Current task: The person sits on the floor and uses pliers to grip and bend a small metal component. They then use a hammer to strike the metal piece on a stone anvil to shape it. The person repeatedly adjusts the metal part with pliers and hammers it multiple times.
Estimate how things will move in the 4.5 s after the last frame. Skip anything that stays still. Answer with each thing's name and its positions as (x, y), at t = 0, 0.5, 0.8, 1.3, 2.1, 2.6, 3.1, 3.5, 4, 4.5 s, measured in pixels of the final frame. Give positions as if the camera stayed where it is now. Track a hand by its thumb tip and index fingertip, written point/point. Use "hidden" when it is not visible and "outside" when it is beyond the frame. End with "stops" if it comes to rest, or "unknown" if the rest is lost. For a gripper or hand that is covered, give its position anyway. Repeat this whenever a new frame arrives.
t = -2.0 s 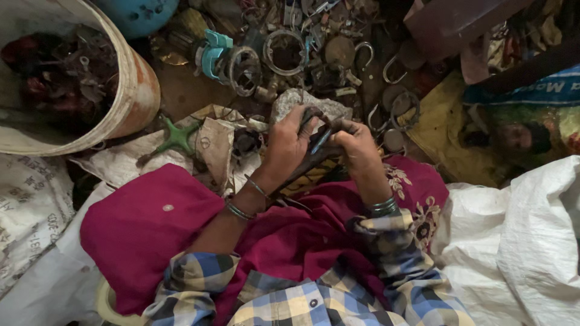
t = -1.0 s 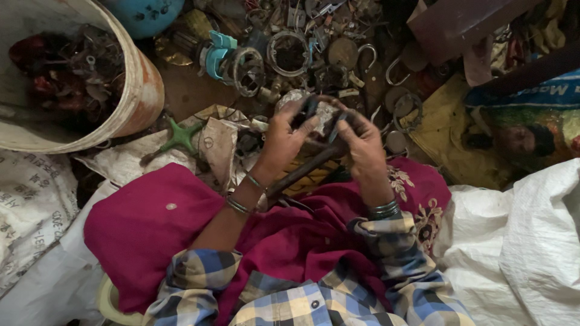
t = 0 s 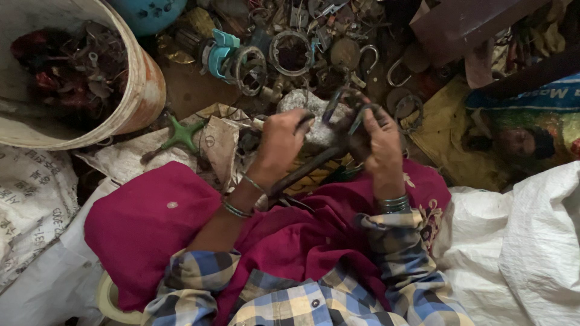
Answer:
small metal motor core with copper windings: (345, 112) (375, 110) (348, 125) (338, 137) (339, 125) (327, 123) (327, 123) (321, 124) (320, 124) (333, 124)
left hand: (310, 122)/(312, 113) (297, 160)/(298, 158) (330, 136)/(334, 120) (332, 143)/(342, 137) (327, 128)/(329, 120) (318, 123)/(310, 111) (319, 127)/(314, 117) (306, 128)/(302, 114) (303, 127)/(298, 114) (314, 127)/(324, 120)
right hand: (368, 111)/(364, 103) (397, 105)/(381, 99) (370, 109)/(353, 107) (354, 120)/(335, 121) (359, 118)/(350, 110) (342, 124)/(343, 119) (345, 125)/(344, 124) (330, 133)/(336, 132) (322, 135)/(329, 133) (353, 120)/(345, 114)

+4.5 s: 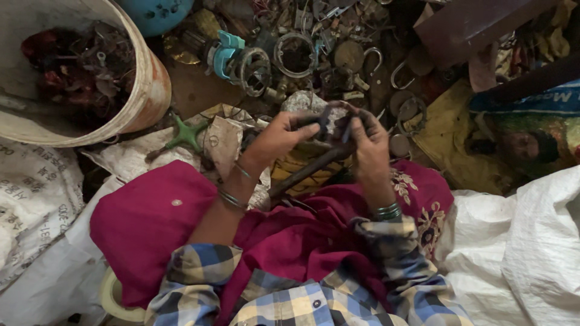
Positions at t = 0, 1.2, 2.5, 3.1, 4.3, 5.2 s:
small metal motor core with copper windings: (336, 124) (340, 138) (347, 143) (340, 132) (353, 126) (314, 118)
left hand: (318, 127)/(328, 120) (348, 159)/(348, 152) (342, 163)/(337, 172) (340, 154)/(333, 148) (317, 124)/(320, 125) (326, 144)/(319, 124)
right hand: (356, 120)/(348, 114) (347, 124)/(341, 123) (354, 118)/(346, 122) (354, 109)/(347, 113) (366, 105)/(354, 108) (325, 130)/(332, 116)

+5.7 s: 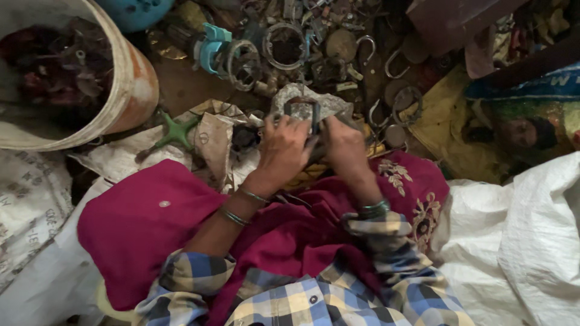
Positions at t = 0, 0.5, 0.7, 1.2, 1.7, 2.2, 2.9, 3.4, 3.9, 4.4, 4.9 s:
small metal motor core with copper windings: (302, 116) (296, 123) (296, 126) (290, 119) (286, 114) (282, 114) (288, 116) (294, 117) (291, 116) (291, 118) (274, 106)
long thin metal tool with dark handle: hidden hidden hidden hidden (431, 94) (398, 132) (346, 176) (334, 177) (327, 175) (322, 181) (363, 193)
left hand: (316, 139)/(309, 123) (298, 116)/(292, 99) (295, 119)/(295, 111) (285, 108)/(285, 104) (281, 103)/(282, 102) (277, 103)/(276, 103) (284, 104)/(288, 98) (290, 106)/(292, 94) (287, 104)/(289, 98) (268, 103)/(280, 98) (255, 90)/(269, 107)
right hand: (324, 128)/(328, 126) (316, 129)/(319, 124) (356, 118)/(356, 110) (380, 122)/(385, 119) (438, 90)/(434, 82) (397, 137)/(394, 115) (345, 188)/(343, 163) (333, 178)/(333, 161) (330, 179)/(326, 162) (324, 183)/(320, 169) (367, 206)/(364, 191)

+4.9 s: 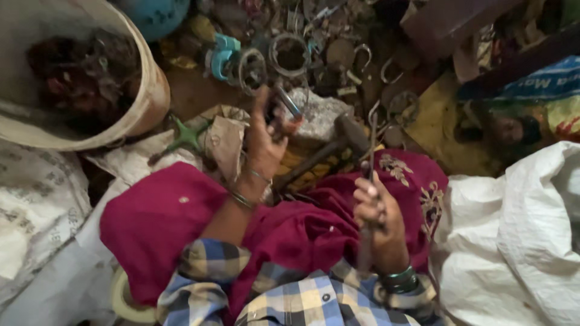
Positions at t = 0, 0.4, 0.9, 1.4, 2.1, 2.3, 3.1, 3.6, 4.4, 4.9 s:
small metal motor core with copper windings: (283, 108) (287, 111) (287, 115) (286, 116) (289, 118) (288, 118) (291, 121) (301, 121) (292, 117) (278, 107)
long thin metal tool with dark handle: (369, 186) (353, 197) (343, 196) (344, 196) (349, 197) (349, 197) (347, 197) (342, 194) (335, 186) (303, 186)
left hand: (265, 94)/(278, 109) (265, 93)/(278, 105) (272, 96)/(276, 112) (269, 96)/(276, 105) (275, 98)/(281, 106) (273, 98)/(279, 102) (278, 98)/(281, 112) (288, 104)/(291, 110) (278, 102)/(286, 107) (258, 89)/(270, 100)
right hand: (374, 197)/(370, 183) (349, 216)/(344, 194) (351, 228)/(349, 206) (352, 230)/(351, 205) (360, 234)/(358, 210) (362, 234)/(360, 209) (361, 236)/(359, 210) (346, 229)/(345, 208) (338, 212)/(340, 186) (309, 217)/(299, 199)

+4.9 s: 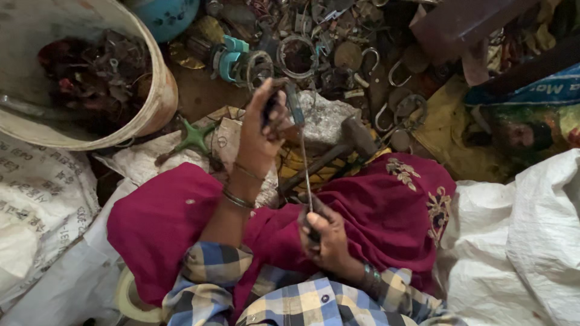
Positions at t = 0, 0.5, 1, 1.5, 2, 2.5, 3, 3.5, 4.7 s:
small metal motor core with copper windings: (285, 106) (295, 103) (311, 105) (310, 108) (302, 118) (302, 118) (304, 119) (312, 122) (324, 151)
long thin metal tool with dark handle: (308, 186) (317, 178) (330, 176) (360, 170) (453, 164) (357, 195) (355, 193) (354, 192) (389, 190)
left hand: (265, 87)/(276, 98) (289, 94)/(294, 83) (310, 101)/(308, 89) (309, 111)/(305, 96) (299, 114)/(301, 100) (304, 114)/(304, 107) (306, 115)/(302, 99) (313, 121)/(310, 108) (315, 146)/(323, 131)
right hand: (313, 216)/(303, 198) (318, 205)/(314, 192) (325, 192)/(321, 185) (364, 192)/(362, 177) (458, 195)/(450, 181) (367, 222)/(362, 206) (365, 220)/(359, 204) (357, 216)/(350, 201) (406, 209)/(402, 191)

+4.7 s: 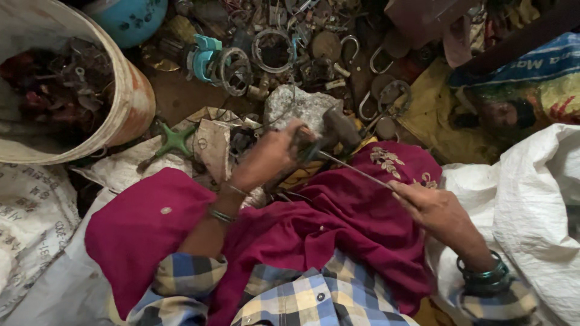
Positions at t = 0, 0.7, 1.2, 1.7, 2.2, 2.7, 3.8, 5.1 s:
small metal motor core with copper windings: (306, 145) (322, 149) (293, 121) (311, 121) (313, 126) (310, 128) (306, 125) (314, 131)
long thin metal tool with dark handle: (376, 180) (463, 142) (331, 151) hidden hidden hidden hidden hidden
left hand: (297, 140)/(304, 125) (330, 166)/(329, 139) (290, 117)/(293, 119) (287, 114)/(272, 90) (317, 139)/(304, 123) (308, 126)/(301, 125) (303, 123)/(294, 121) (313, 134)/(308, 128)
right hand: (393, 198)/(389, 180) (417, 188)/(407, 187) (334, 141)/(338, 133) (324, 108)/(318, 108) (324, 115)/(320, 113) (320, 117)/(317, 119) (314, 131)/(309, 120) (318, 128)/(317, 124)

